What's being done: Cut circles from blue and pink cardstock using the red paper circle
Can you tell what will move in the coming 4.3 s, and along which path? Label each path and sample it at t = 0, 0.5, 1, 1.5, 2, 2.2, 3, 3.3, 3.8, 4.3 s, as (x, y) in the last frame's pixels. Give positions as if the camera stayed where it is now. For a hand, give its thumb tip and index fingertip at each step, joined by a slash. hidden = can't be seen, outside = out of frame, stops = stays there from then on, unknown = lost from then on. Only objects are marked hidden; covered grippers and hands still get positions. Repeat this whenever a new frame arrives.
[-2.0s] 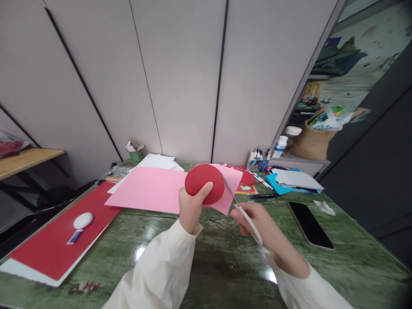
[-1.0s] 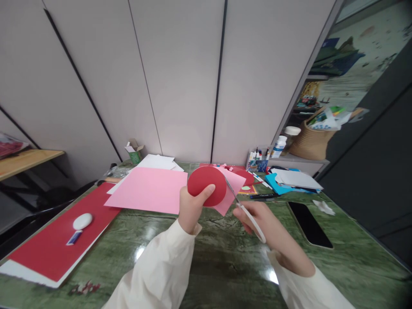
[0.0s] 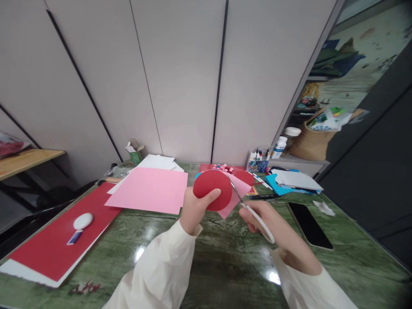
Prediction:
red paper circle: (212, 190) (213, 190) (213, 191) (214, 192) (217, 195) (217, 195) (215, 196) (214, 196) (200, 182) (199, 181)
white-handled scissors: (247, 207) (247, 206) (249, 206) (252, 206) (252, 207) (252, 207) (253, 208) (252, 208) (248, 195) (216, 217)
small pink cardstock piece: (231, 193) (232, 193) (232, 194) (232, 196) (234, 200) (234, 199) (232, 202) (232, 202) (222, 239) (222, 239)
left hand: (218, 189)/(215, 189) (219, 190)/(216, 191) (219, 191)/(216, 192) (220, 192)/(217, 190) (222, 196)/(221, 190) (222, 196)/(221, 191) (221, 198)/(219, 194) (221, 198)/(220, 194) (205, 183)/(204, 177) (204, 182)/(202, 176)
right hand: (239, 211)/(254, 225) (239, 211)/(254, 224) (241, 212)/(256, 224) (245, 213)/(261, 226) (245, 213)/(259, 227) (245, 213)/(259, 227) (246, 215)/(260, 229) (245, 215)/(260, 230) (241, 201)/(250, 213) (224, 218)/(219, 218)

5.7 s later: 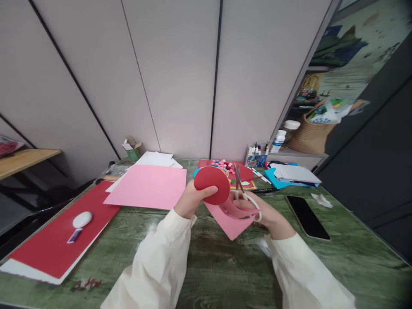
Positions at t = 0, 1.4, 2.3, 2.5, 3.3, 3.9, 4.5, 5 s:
red paper circle: (212, 185) (206, 178) (223, 193) (228, 189) (230, 185) (253, 170) (249, 173) (244, 173)
white-handled scissors: (243, 193) (301, 188) (253, 185) (258, 183) (264, 181) (290, 173) (279, 174) (272, 177)
small pink cardstock piece: (232, 215) (269, 182) stops
pink cardstock circle: hidden hidden hidden hidden (221, 189) (196, 169) (202, 173) (202, 173)
left hand: (218, 188)/(218, 181) (211, 180)/(208, 176) (227, 199)/(228, 189) (222, 191)/(223, 189) (218, 186)/(214, 187) (190, 168)/(189, 168) (193, 171)/(190, 169) (157, 183)/(144, 177)
right hand: (234, 204)/(233, 205) (291, 183)/(295, 188) (236, 194)/(241, 196) (241, 190)/(245, 192) (244, 186)/(246, 186) (269, 173)/(269, 176) (262, 175)/(263, 178) (256, 178)/(255, 177)

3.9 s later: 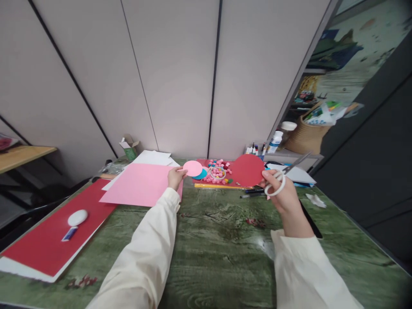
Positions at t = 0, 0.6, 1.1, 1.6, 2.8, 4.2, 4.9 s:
white-handled scissors: (283, 173) (273, 174) (267, 177) (262, 177) (261, 178) (261, 192) (263, 183)
large pink cardstock sheet: (144, 185) (144, 185) (147, 182) (147, 181) (147, 182) (237, 190) (241, 191)
left hand: (187, 168)/(186, 167) (190, 171)/(187, 168) (153, 182)/(140, 176) (160, 183)/(152, 175) (181, 187)/(180, 171) (226, 179)/(226, 181) (223, 183)/(218, 185)
right hand: (263, 172)/(263, 176) (257, 175)/(259, 177) (252, 178)/(251, 176) (249, 179)/(247, 177) (247, 179)/(245, 178) (248, 177)/(234, 181) (258, 177)/(250, 177)

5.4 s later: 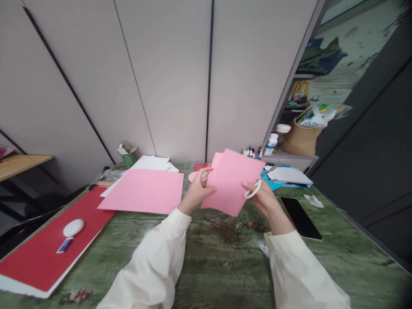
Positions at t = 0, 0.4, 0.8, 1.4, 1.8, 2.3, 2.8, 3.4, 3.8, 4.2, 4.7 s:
white-handled scissors: (261, 179) (265, 180) (278, 178) (286, 180) (286, 180) (289, 180) (301, 180) (300, 180) (302, 180) (303, 180) (307, 180)
large pink cardstock sheet: (232, 183) (226, 194) (226, 202) (228, 208) (228, 210) (230, 213) (232, 212) (231, 215) stops
left hand: (219, 189)/(212, 169) (216, 180)/(213, 183) (219, 186)/(201, 194) (215, 185)/(198, 195) (215, 183)/(197, 196) (215, 182)/(202, 195) (214, 183)/(211, 190) (213, 183)/(208, 192) (213, 183)/(205, 193) stops
right hand: (244, 185)/(244, 177) (241, 188)/(240, 178) (252, 183)/(252, 177) (257, 184)/(260, 184) (256, 183)/(259, 182) (259, 183)/(261, 183) (266, 182)/(267, 178) (266, 181)/(268, 179) (267, 180)/(267, 174) (268, 180)/(269, 172) (271, 181)/(272, 171)

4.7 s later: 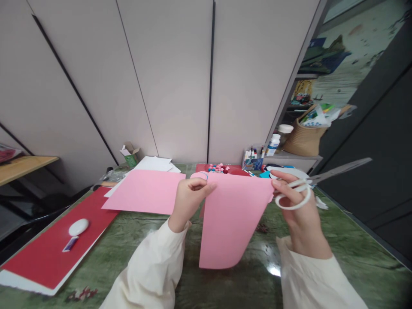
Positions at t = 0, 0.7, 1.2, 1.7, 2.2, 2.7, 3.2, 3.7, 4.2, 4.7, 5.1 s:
white-handled scissors: (309, 181) (305, 181) (302, 181) (292, 179) (294, 178) (289, 179) (291, 179) (283, 180) (284, 179) (285, 179) (288, 179)
large pink cardstock sheet: (232, 218) (230, 213) (230, 216) (230, 214) (235, 234) (233, 228) (231, 219) (229, 217) (229, 226) (227, 220) (229, 217)
left hand: (215, 184)/(207, 195) (215, 184)/(208, 195) (216, 184)/(207, 195) (214, 183)/(206, 195) (213, 182)/(204, 194) (212, 181)/(205, 193) (210, 181)/(203, 193) (206, 178)/(202, 188) (206, 177)/(203, 186) (207, 176)/(199, 160) (211, 184)/(212, 173)
right hand: (273, 181)/(274, 172) (270, 179)/(271, 176) (270, 179)/(268, 176) (263, 181)/(262, 172) (263, 182)/(265, 171) (260, 182)/(263, 174) (261, 183)/(262, 175) (255, 184)/(259, 181) (256, 184)/(258, 174) stops

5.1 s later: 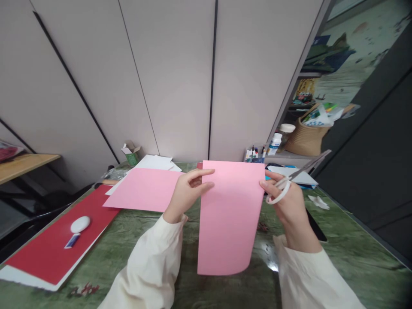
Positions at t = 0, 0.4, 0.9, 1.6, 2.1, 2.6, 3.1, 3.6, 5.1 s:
white-handled scissors: (290, 179) (294, 178) (291, 179) (298, 181) (293, 178) (296, 179) (301, 180) (294, 178) (286, 178)
large pink cardstock sheet: (230, 215) (233, 206) (233, 207) (238, 207) (237, 204) (238, 206) (239, 201) (238, 199) (233, 193)
left hand: (212, 183)/(213, 172) (214, 190)/(211, 161) (215, 193)/(210, 158) (217, 194)/(223, 171) (218, 194)/(218, 165) (219, 195)/(216, 162) (220, 196)/(218, 163) (221, 197)/(216, 162) (216, 193)/(215, 162)
right hand: (260, 182)/(261, 172) (264, 180)/(265, 170) (263, 180)/(263, 174) (266, 179)/(269, 170) (268, 178)/(267, 183) (266, 179)/(267, 182) (269, 178)/(269, 179) (266, 179)/(266, 182) (260, 181)/(261, 186)

